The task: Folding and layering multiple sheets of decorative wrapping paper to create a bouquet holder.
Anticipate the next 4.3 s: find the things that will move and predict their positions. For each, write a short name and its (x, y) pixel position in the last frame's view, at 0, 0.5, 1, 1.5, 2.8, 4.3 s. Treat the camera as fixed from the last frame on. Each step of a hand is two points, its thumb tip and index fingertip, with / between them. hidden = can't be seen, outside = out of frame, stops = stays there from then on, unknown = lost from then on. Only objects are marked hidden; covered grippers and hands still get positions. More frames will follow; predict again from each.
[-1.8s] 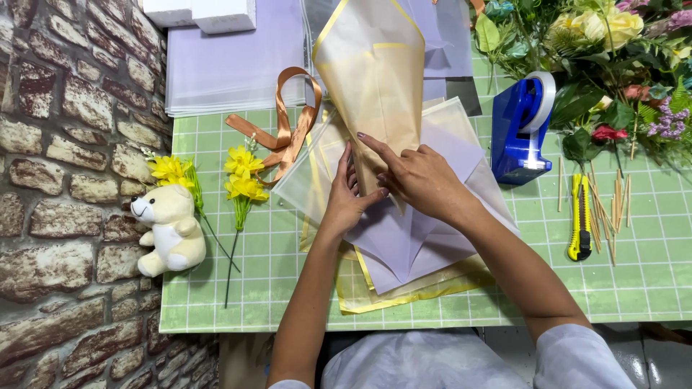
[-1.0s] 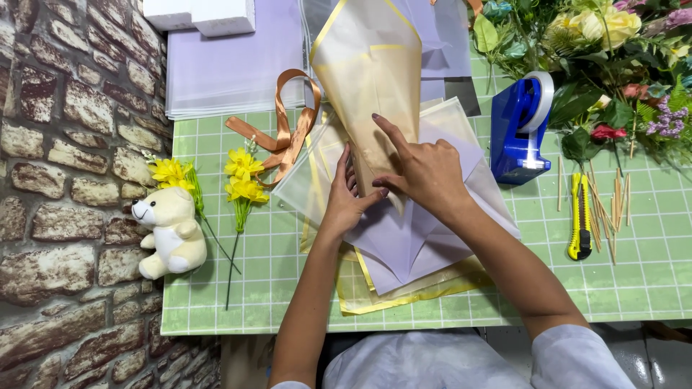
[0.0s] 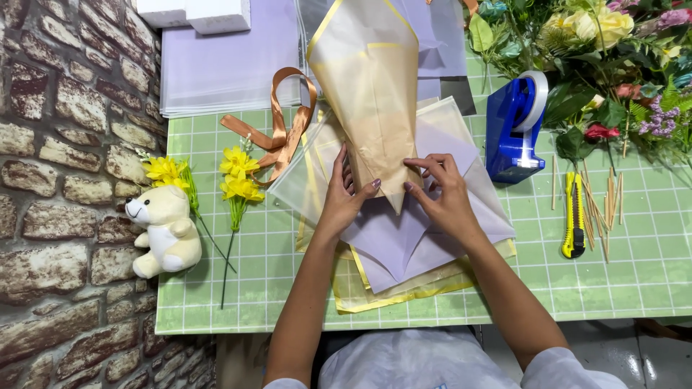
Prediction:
cardboard bouquet holder with gold-edged wrap and white rose: (373, 117) (373, 117) (396, 119) (360, 141) (359, 151) (240, 182)
folded translucent lavender wrapping sheet: (398, 224) (398, 224) (398, 224) (398, 224) (398, 224) (389, 170)
left hand: (380, 185)/(343, 145) (377, 176)/(344, 141) (378, 178)/(353, 137) (360, 194)/(352, 166) (351, 171)/(313, 133) (363, 210)/(347, 174)
right hand: (406, 184)/(408, 160) (420, 181)/(425, 151) (417, 185)/(457, 145) (382, 220)/(387, 198) (384, 171)/(396, 131) (370, 215)/(354, 196)

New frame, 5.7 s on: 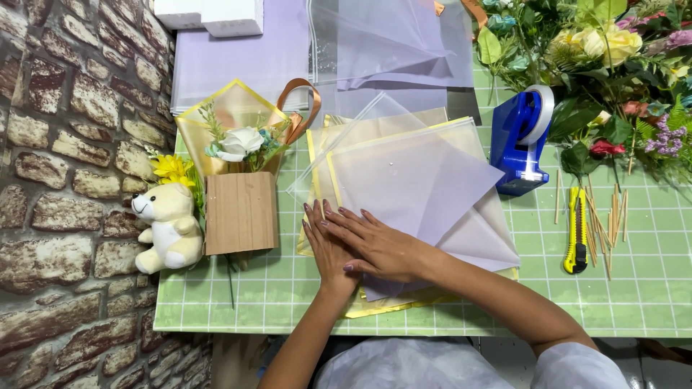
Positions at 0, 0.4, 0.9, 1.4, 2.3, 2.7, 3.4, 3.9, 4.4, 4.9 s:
left hand: (358, 233)/(326, 202) (378, 236)/(325, 202) (381, 234)/(324, 202) (387, 218)/(393, 183) (326, 179)/(293, 162) (328, 180)/(300, 162) (323, 184)/(298, 162) (339, 189)/(330, 163) (359, 197)/(344, 161) (370, 201)/(357, 163)
right hand: (340, 268)/(322, 225) (357, 208)/(336, 183) (412, 174)/(425, 134) (396, 218)/(396, 187) (428, 193)/(439, 169) (441, 189)/(452, 170) (452, 189)/(451, 169) (461, 194)/(486, 177) (423, 215)/(423, 183) (422, 226)/(417, 192)

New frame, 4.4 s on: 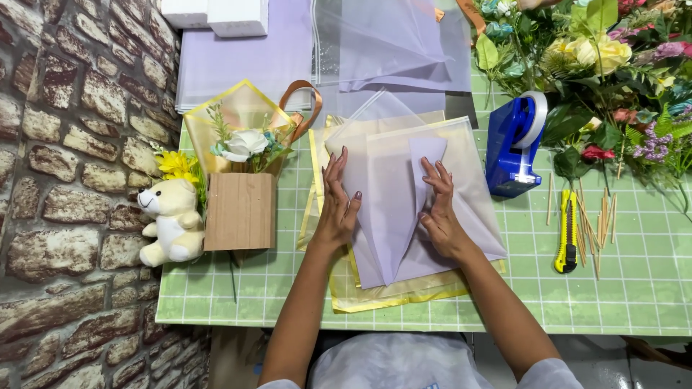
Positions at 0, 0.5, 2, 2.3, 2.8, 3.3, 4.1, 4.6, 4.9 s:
left hand: (359, 194)/(345, 159) (370, 199)/(358, 161) (400, 234)/(377, 172) (401, 226)/(375, 171) (401, 220)/(377, 172) (400, 217)/(393, 182) (396, 212)/(391, 180) stops
right hand: (420, 213)/(421, 181) (419, 224)/(415, 191) (394, 216)/(393, 183) (389, 220)/(393, 182) (390, 218)/(394, 182) (391, 218)/(394, 181) (397, 211)/(395, 180) (485, 178)/(476, 168) (536, 169)/(524, 172)

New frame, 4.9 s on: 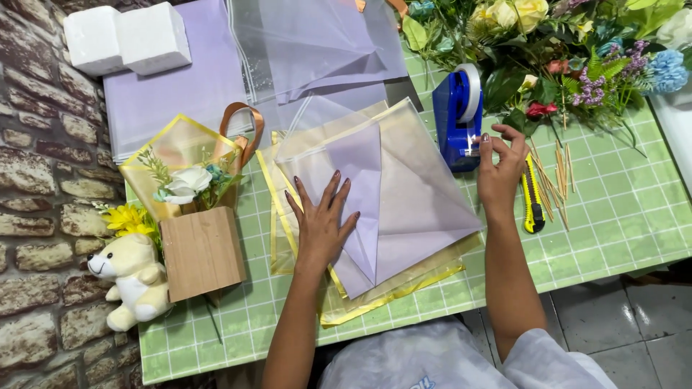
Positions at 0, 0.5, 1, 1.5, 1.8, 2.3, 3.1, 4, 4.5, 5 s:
right hand: (483, 138)/(473, 143) (473, 163)/(471, 162) (478, 174)/(477, 170) (523, 136)/(519, 145) (377, 174)/(374, 171) (339, 146)/(318, 113) (329, 142)/(309, 119) (325, 153)/(309, 114) (328, 151)/(326, 116) (333, 148)/(335, 104)

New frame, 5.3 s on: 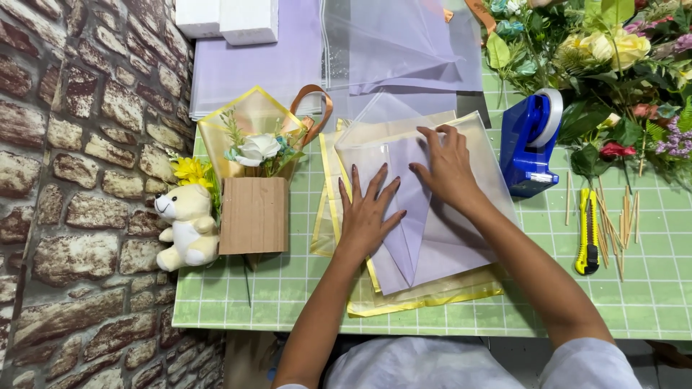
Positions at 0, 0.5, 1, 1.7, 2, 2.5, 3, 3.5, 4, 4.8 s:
left hand: (404, 209)/(400, 180) (369, 185)/(341, 161) (358, 182)/(347, 162) (405, 226)/(391, 181) (407, 229)/(396, 180) (413, 233)/(401, 184) stops
right hand: (415, 164)/(422, 130) (435, 176)/(447, 144) (408, 213)/(447, 164) (396, 230)/(404, 181) (398, 216)/(403, 177) (402, 209)/(401, 178) (460, 180)/(456, 174) (546, 168)/(540, 171) (538, 178)/(537, 182) (544, 195)/(547, 194)

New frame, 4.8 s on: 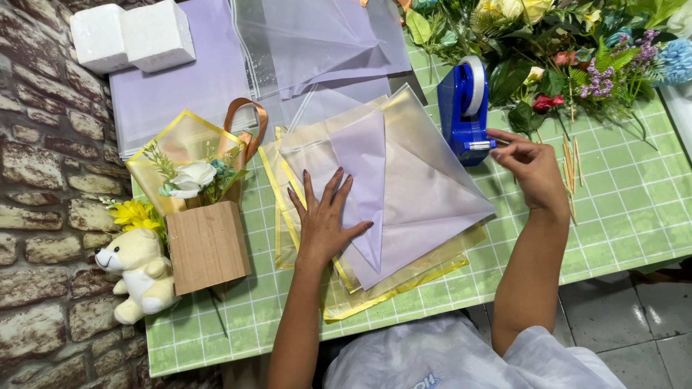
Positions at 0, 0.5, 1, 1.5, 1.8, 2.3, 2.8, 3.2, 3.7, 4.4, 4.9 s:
folded translucent lavender wrapping sheet: (346, 166) (345, 163) (345, 162) (344, 162) (345, 161) (345, 160) (344, 159) (345, 160) (348, 163) (339, 147) (343, 136)
left hand: (372, 224)/(351, 178) (375, 223)/(352, 176) (372, 223)/(352, 178) (371, 225)/(352, 175) (369, 226)/(352, 174) (365, 225)/(352, 174) (370, 224)/(351, 177) (374, 222)/(352, 175) (362, 202)/(339, 165) (334, 188)/(330, 165) (329, 184)/(319, 166)
right hand: (490, 158)/(493, 156) (426, 158)/(426, 159) (360, 212)/(340, 174) (357, 211)/(339, 177) (360, 209)/(341, 169) (371, 205)/(341, 170) (360, 213)/(347, 165) (356, 211)/(364, 156) (384, 182)/(398, 139) (357, 224)/(341, 222) (385, 177)/(386, 146)

